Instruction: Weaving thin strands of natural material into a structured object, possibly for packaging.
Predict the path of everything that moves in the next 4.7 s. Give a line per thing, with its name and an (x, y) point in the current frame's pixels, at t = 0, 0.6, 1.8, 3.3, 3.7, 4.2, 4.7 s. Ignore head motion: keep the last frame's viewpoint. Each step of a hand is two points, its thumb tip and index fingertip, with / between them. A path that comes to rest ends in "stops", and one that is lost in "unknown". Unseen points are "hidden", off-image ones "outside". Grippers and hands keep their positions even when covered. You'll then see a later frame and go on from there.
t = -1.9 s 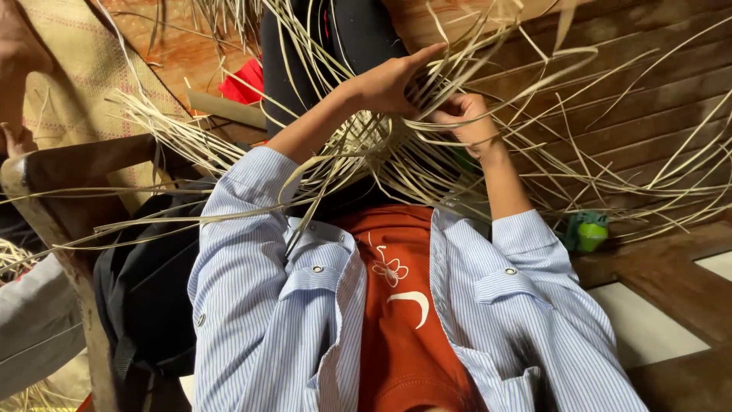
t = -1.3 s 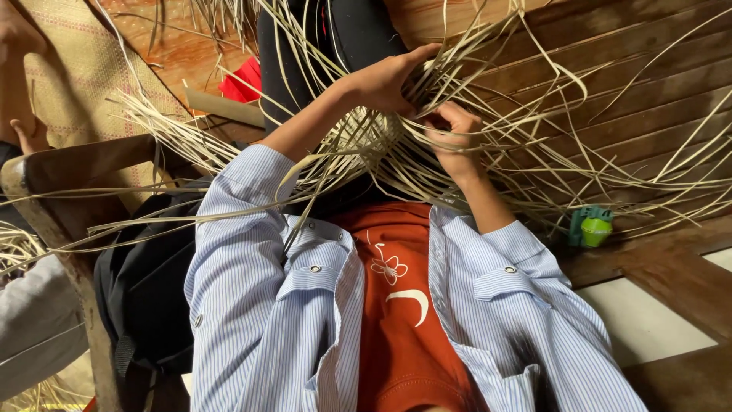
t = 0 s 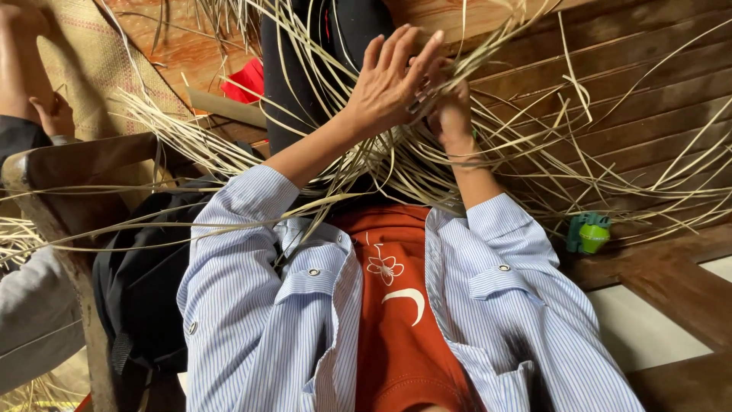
partly woven straw piece with long loose ends: (387, 143) (377, 125) (369, 123) (368, 130) (365, 127) stops
left hand: (421, 99)/(435, 35) (394, 176)/(415, 175) (382, 92)/(387, 84) (373, 93)/(383, 84) stops
right hand: (437, 79)/(429, 63) (465, 55)/(453, 58) (399, 101)/(396, 88) (402, 108)/(401, 86) (391, 100)/(392, 95) (396, 93)/(394, 87) (392, 93)/(399, 81)

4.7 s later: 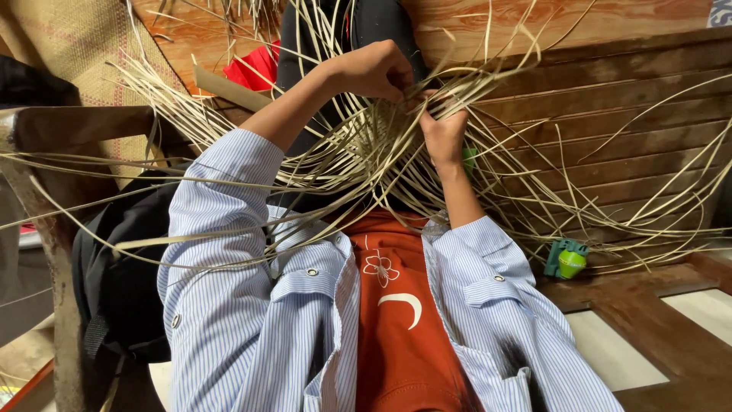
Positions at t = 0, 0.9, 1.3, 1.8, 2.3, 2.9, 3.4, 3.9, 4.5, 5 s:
left hand: (396, 99)/(406, 93) (394, 105)/(405, 89) (383, 107)/(406, 80) (399, 99)/(412, 84) (389, 103)/(402, 91) (391, 99)/(404, 95) (389, 100)/(407, 80) (381, 100)/(405, 79) (387, 99)/(410, 72) (396, 97)/(412, 76)
right hand: (414, 102)/(422, 92) (404, 107)/(413, 104) (396, 115)/(407, 114) (394, 114)/(405, 100) (391, 114)/(408, 113) (407, 107)/(412, 102) (396, 112)/(400, 108) (400, 116)/(401, 102) (396, 111)/(411, 100) (404, 105)/(414, 92)

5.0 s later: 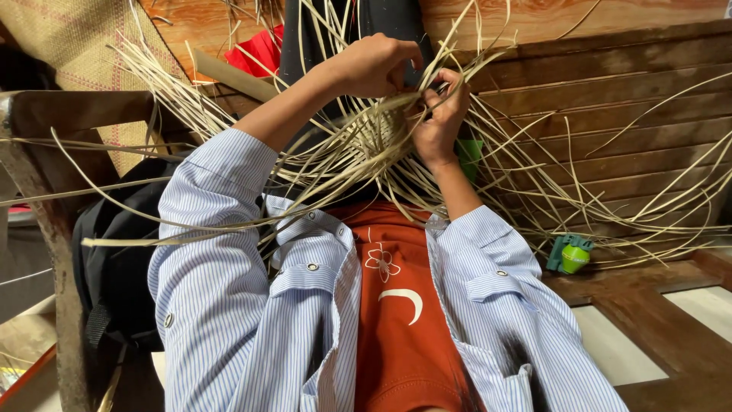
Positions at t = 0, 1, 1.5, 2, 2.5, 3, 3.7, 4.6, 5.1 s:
partly woven straw piece with long loose ends: (377, 133) (381, 136) (379, 136) (375, 135) (393, 134) (393, 133) (374, 141) (389, 132) (408, 135)
left hand: (399, 89)/(416, 67) (403, 97)/(419, 77) (402, 105)/(428, 55) (394, 108)/(426, 42) (406, 100)/(437, 30) (390, 173)/(417, 137) (350, 228)/(352, 221) (403, 89)/(407, 80) (443, 102)/(439, 46)
right hand: (408, 97)/(419, 84) (401, 86)/(435, 59) (422, 50)/(434, 49) unknown

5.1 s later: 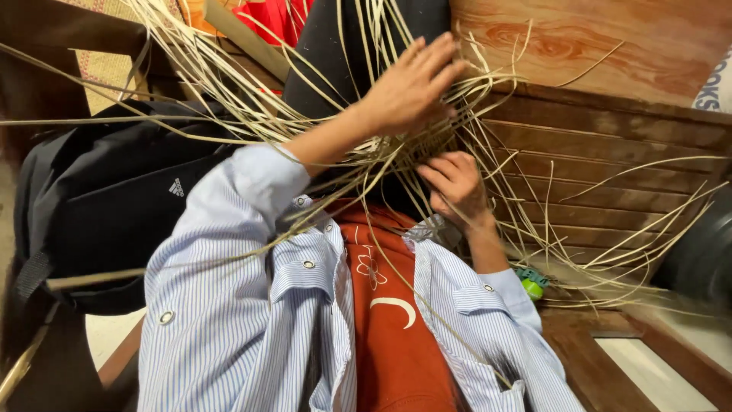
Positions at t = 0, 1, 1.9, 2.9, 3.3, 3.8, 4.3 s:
partly woven straw piece with long loose ends: (414, 135) (394, 116) (399, 114) (394, 123) (396, 128) (412, 127) (412, 127)
single long straw strand: hidden hidden hidden hidden hidden (531, 175) (492, 134)
left hand: (452, 114)/(463, 60) (436, 177)/(444, 128) (436, 176)/(447, 135) (437, 176)/(443, 142) (434, 180)/(445, 142) (423, 214)/(399, 210) (436, 162)/(438, 162)
right hand: (431, 187)/(419, 166) (392, 74)/(391, 44) (377, 81)/(365, 38) (358, 9)/outside (402, 63)/outside (516, 166)/(521, 163) (494, 145)/(495, 144)

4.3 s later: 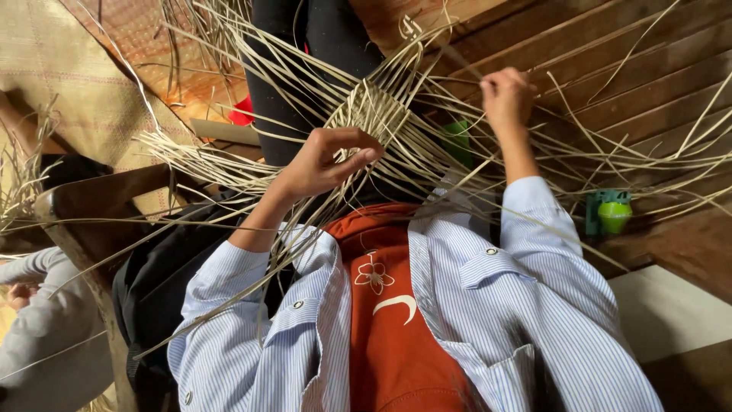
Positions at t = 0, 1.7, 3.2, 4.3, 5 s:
single long straw strand: (478, 78) (498, 195) (354, 68) (308, 96) (337, 43)
left hand: (374, 156)/(381, 154) (4, 212)/(8, 211) (336, 75)/(353, 69) (294, 68)/(300, 59) (222, 139)/(221, 117)
right hand: (488, 85)/(488, 84) (668, 66)/(690, 73) (345, 51)/(345, 47) (312, 101)/(306, 102) (340, 52)/(333, 47)

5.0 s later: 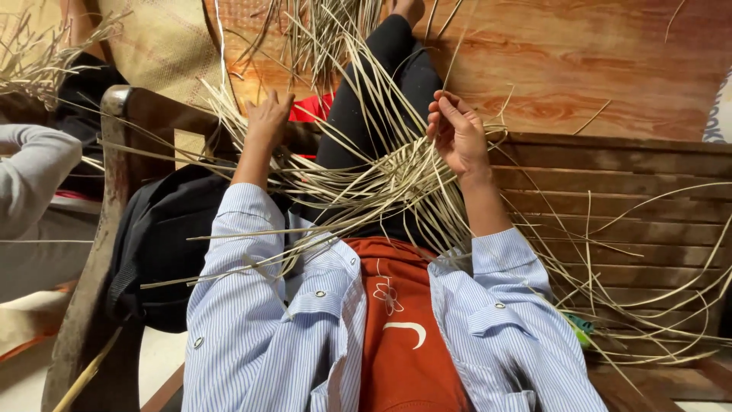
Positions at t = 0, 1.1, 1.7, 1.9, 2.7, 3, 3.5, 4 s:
flat bamboo stick: hidden (458, 68) (393, 68) (355, 62) (443, 82) (480, 77) (287, 23) (459, 97)
single long straw strand: (446, 92) (434, 113) (462, 101) (476, 102) (541, 99) (454, 116) (496, 116) (606, 84)
left hand: (279, 114)/(290, 97) (436, 110)/(437, 89) (391, 78)/(415, 67) (347, 55)/(383, 40) (420, 112)/(423, 79) (459, 110)/(461, 86) (268, 25)/(308, 7) (393, 159)/(416, 105)
right hand: (445, 99)/(440, 92) (437, 121)/(431, 127) (475, 106)/(465, 107) (493, 109)/(483, 108) (535, 96)/(530, 99) (462, 121)/(454, 128) (525, 127)/(518, 138) (635, 82)/(641, 71)

